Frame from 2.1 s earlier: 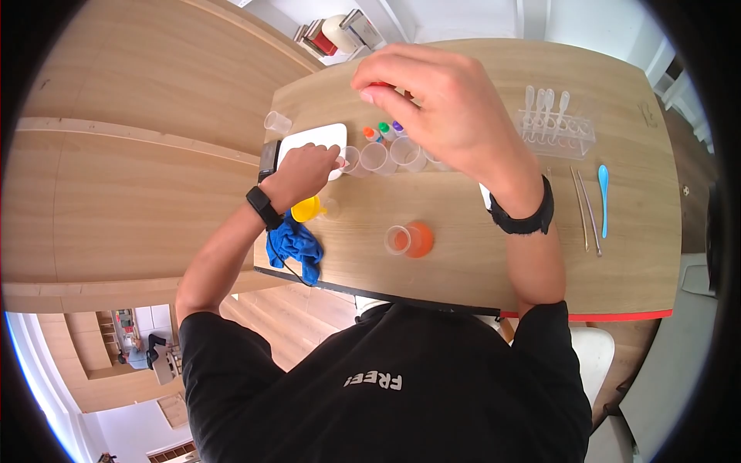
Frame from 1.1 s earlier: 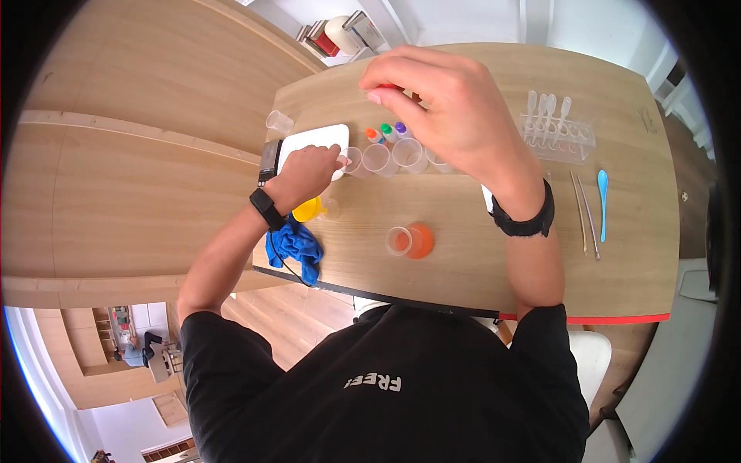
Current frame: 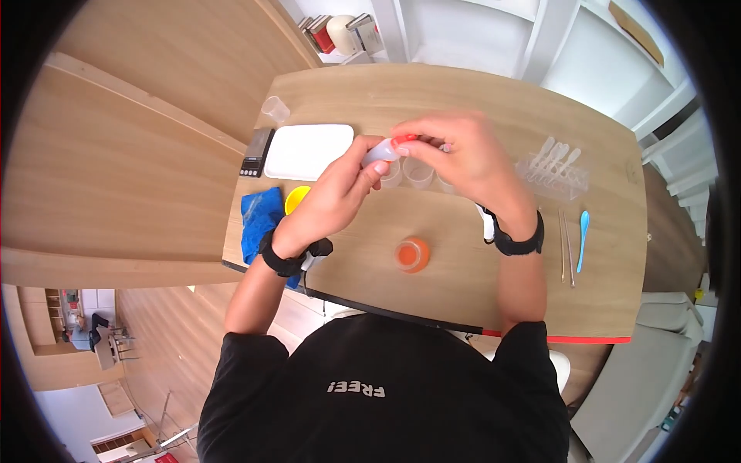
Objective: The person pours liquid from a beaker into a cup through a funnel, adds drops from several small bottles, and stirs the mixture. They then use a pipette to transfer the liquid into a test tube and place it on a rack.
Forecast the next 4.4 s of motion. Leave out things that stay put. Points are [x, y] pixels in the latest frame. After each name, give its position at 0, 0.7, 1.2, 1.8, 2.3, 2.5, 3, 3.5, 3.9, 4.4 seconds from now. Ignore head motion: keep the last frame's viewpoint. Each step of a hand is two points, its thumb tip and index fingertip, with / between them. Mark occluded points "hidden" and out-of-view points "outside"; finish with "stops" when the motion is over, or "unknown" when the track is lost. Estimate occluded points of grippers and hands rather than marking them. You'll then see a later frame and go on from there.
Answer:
small dropper bottle with red collar: [381, 153] [431, 136] [406, 129] [401, 126] [420, 103] [406, 92] [366, 143] stops
red bottle cap: [404, 141] [440, 124] [425, 121] [420, 123] [433, 108] [404, 119] [365, 134] stops
orange bottle cap: [381, 141] [381, 141] [381, 141] [381, 141] [381, 141] [381, 141] [382, 138] [383, 135] [384, 133] [390, 126]
left hand: [383, 162]/[390, 153] [420, 154]/[422, 138] [395, 147]/[400, 132] [387, 143]/[382, 128] [381, 139]/[361, 94] [380, 163]/[348, 99] [395, 219]/[385, 180] [397, 216]/[388, 176] [398, 205]/[390, 167] [391, 161]/[378, 128]
right hand: [405, 144]/[398, 135] [440, 119]/[447, 127] [421, 116]/[437, 132] [418, 106]/[435, 140] [425, 80]/[448, 115] [419, 76]/[437, 82] [370, 136]/[368, 135] [373, 138]/[369, 130] [383, 141]/[387, 137] [385, 132]/[392, 126]

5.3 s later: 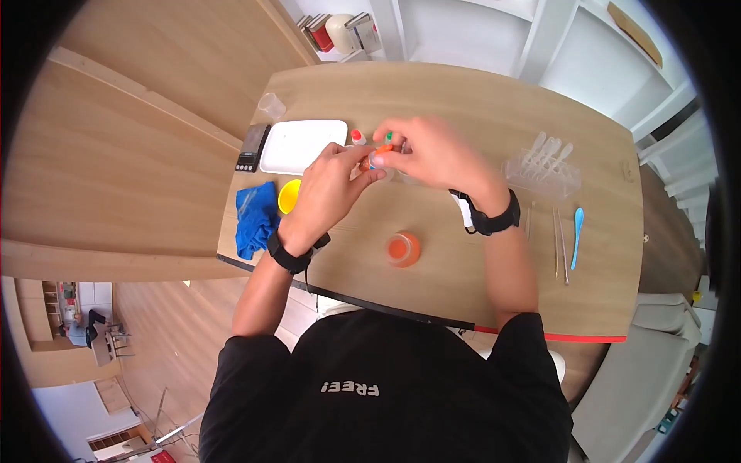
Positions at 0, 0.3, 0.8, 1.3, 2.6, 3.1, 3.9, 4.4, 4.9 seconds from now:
small dropper bottle with orange collar: [373, 162] [368, 160] [369, 153] [355, 156] [370, 160] [366, 150] [352, 153] [357, 167] [355, 165]
orange bottle cap: [384, 150] [385, 145] [387, 137] [407, 110] [431, 100] [430, 103] [376, 140] [371, 155] [372, 153]
left hand: [381, 176]/[371, 155] [374, 173]/[361, 154] [377, 167]/[364, 150] [357, 166]/[347, 156] [359, 167]/[365, 152] [360, 160]/[356, 146] [340, 155]/[357, 155] [346, 163]/[364, 171] [344, 162]/[363, 166]
right hand: [375, 153]/[384, 150] [377, 151]/[386, 149] [384, 148]/[380, 146] [407, 118]/[399, 111] [418, 105]/[422, 98] [416, 109]/[421, 105] [376, 148]/[368, 139] [362, 144]/[376, 153] [358, 145]/[383, 164]

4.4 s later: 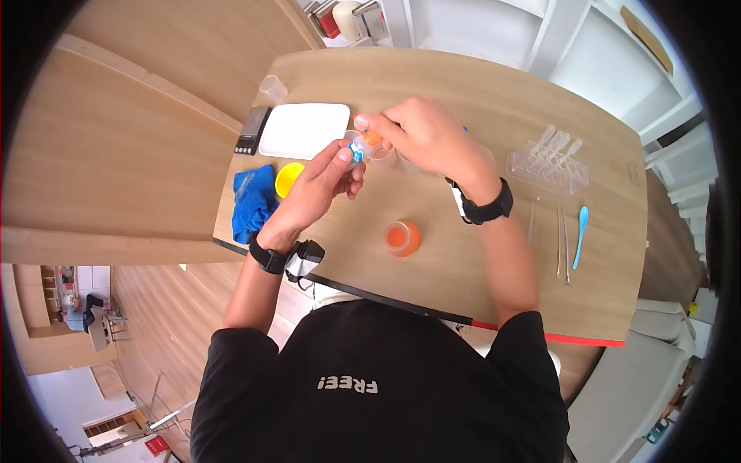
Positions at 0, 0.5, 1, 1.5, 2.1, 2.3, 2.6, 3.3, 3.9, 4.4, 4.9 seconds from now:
small dropper bottle with orange collar: [358, 150] [357, 148] [359, 142] [350, 145] [371, 117] [373, 125] stops
orange bottle cap: [373, 138] [376, 136] [379, 135] [376, 120] [374, 106] [372, 115] stops
small dropper bottle with green collar: [396, 129] [396, 129] [396, 129] [396, 129] [396, 129] [396, 129] [396, 129] [387, 152] [395, 153] stops
green bottle cap: [394, 121] [394, 121] [394, 121] [394, 121] [394, 121] [394, 121] [394, 121] [394, 128] [395, 137] [397, 139] [400, 141]
left hand: [346, 146]/[365, 155] [344, 144]/[364, 150] [357, 153]/[353, 132] [327, 143]/[353, 133] [348, 196]/[342, 164] [348, 206]/[345, 172] [346, 210]/[344, 177] [374, 173]/[361, 136] [385, 169]/[382, 150] [386, 167]/[385, 144] [386, 170]/[386, 151]
right hand: [363, 126]/[378, 137] [360, 127]/[385, 148] [366, 122]/[383, 145] [342, 129]/[372, 134] [375, 109]/[379, 102] [378, 116]/[378, 111] [384, 119]/[382, 103] [366, 137]/[376, 131] [382, 143]/[394, 139] [390, 138]/[402, 138] [387, 145]/[399, 144]

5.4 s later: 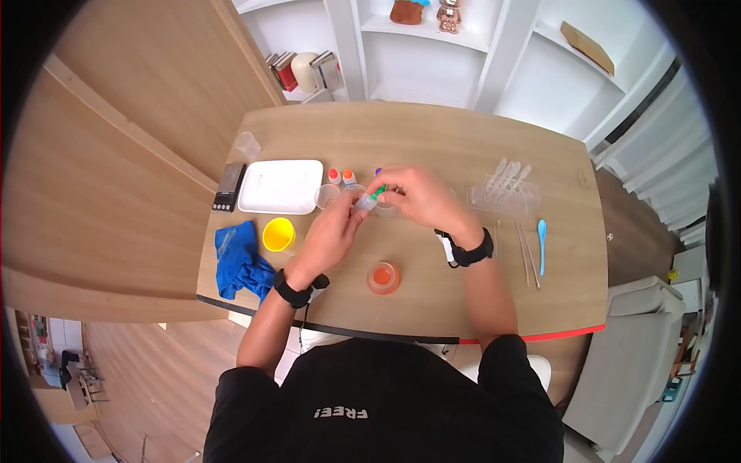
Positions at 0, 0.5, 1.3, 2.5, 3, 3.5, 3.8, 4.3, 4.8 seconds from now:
green bottle cap: [380, 191] [437, 151] hidden hidden hidden hidden hidden hidden [462, 195]
right hand: [379, 198]/[374, 193] [425, 161]/[423, 155] [398, 185]/[404, 183] unknown

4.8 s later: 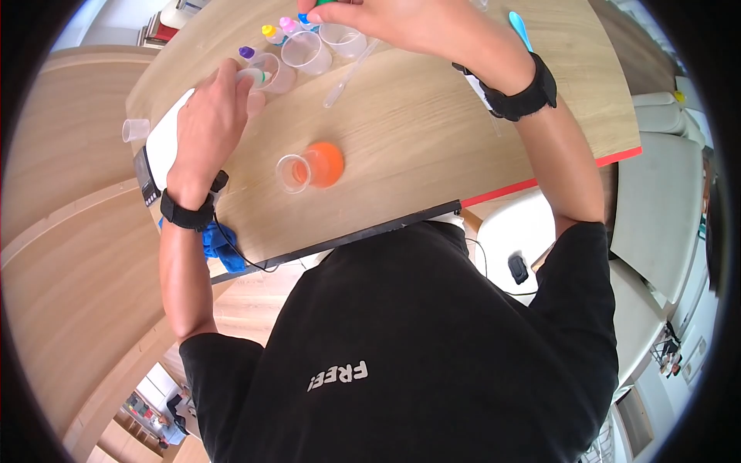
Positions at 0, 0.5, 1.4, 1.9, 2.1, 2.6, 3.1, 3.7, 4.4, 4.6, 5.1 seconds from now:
small dropper bottle with green collar: [250, 78] [231, 69] [236, 107] [240, 124] [235, 126] [243, 112] [253, 113] [271, 111] [198, 57] [224, 67] [235, 73]
green bottle cap: [325, 2] [323, 2] [240, 91] [243, 105] [236, 109] [260, 88] [267, 98] [289, 105] [200, 42] [218, 58] [225, 68]
left hand: [250, 79]/[237, 80] [235, 73]/[225, 69] [217, 116]/[248, 101] [225, 126]/[250, 130] [216, 127]/[244, 128] [223, 121]/[254, 115] [229, 115]/[258, 106] [246, 110]/[269, 98] [232, 169]/[211, 138] [240, 193]/[221, 161] [247, 196]/[227, 163]
right hand: [318, 7]/[309, 6] [325, 10]/[307, 7] [231, 95]/[239, 89] [255, 116]/[241, 111] [248, 111]/[230, 106] [251, 98]/[263, 94] [258, 102]/[278, 87] [280, 106]/[312, 93] [211, 37]/[203, 38] [222, 59]/[222, 50] [227, 48]/[229, 40]

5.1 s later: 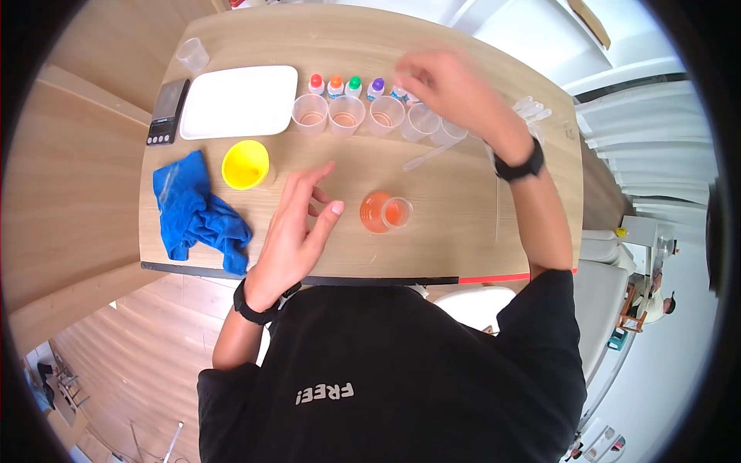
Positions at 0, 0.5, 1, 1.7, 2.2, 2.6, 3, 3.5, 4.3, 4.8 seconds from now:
small dropper bottle with purple collar: [375, 93] [375, 93] [375, 93] [378, 89] [380, 145] [389, 128] [395, 119] [404, 108] [396, 109] [415, 113]
purple bottle cap: [379, 84] [379, 84] [379, 84] [392, 104] [407, 128] [427, 120] [431, 111] [459, 97] [505, 77] [557, 89]
clear plastic pipette: [431, 154] [466, 171] [494, 186] [503, 214] stops
left hand: [338, 208]/[333, 167] [370, 200]/[366, 160] [370, 188]/[365, 152] [352, 195]/[347, 158] [389, 164]/[380, 130] [402, 147]/[394, 116] [404, 136]/[396, 105] [418, 125]/[398, 101] [396, 126]/[392, 98] [408, 122]/[407, 101]
right hand: [402, 80]/[401, 73] [443, 174]/[444, 172] [490, 194]/[490, 190] [380, 76]/[387, 74] [386, 139]/[392, 128] [412, 124]/[414, 119] [414, 115]/[414, 108] [434, 96]/[425, 96] [481, 83]/[476, 70] [535, 86]/[530, 75]

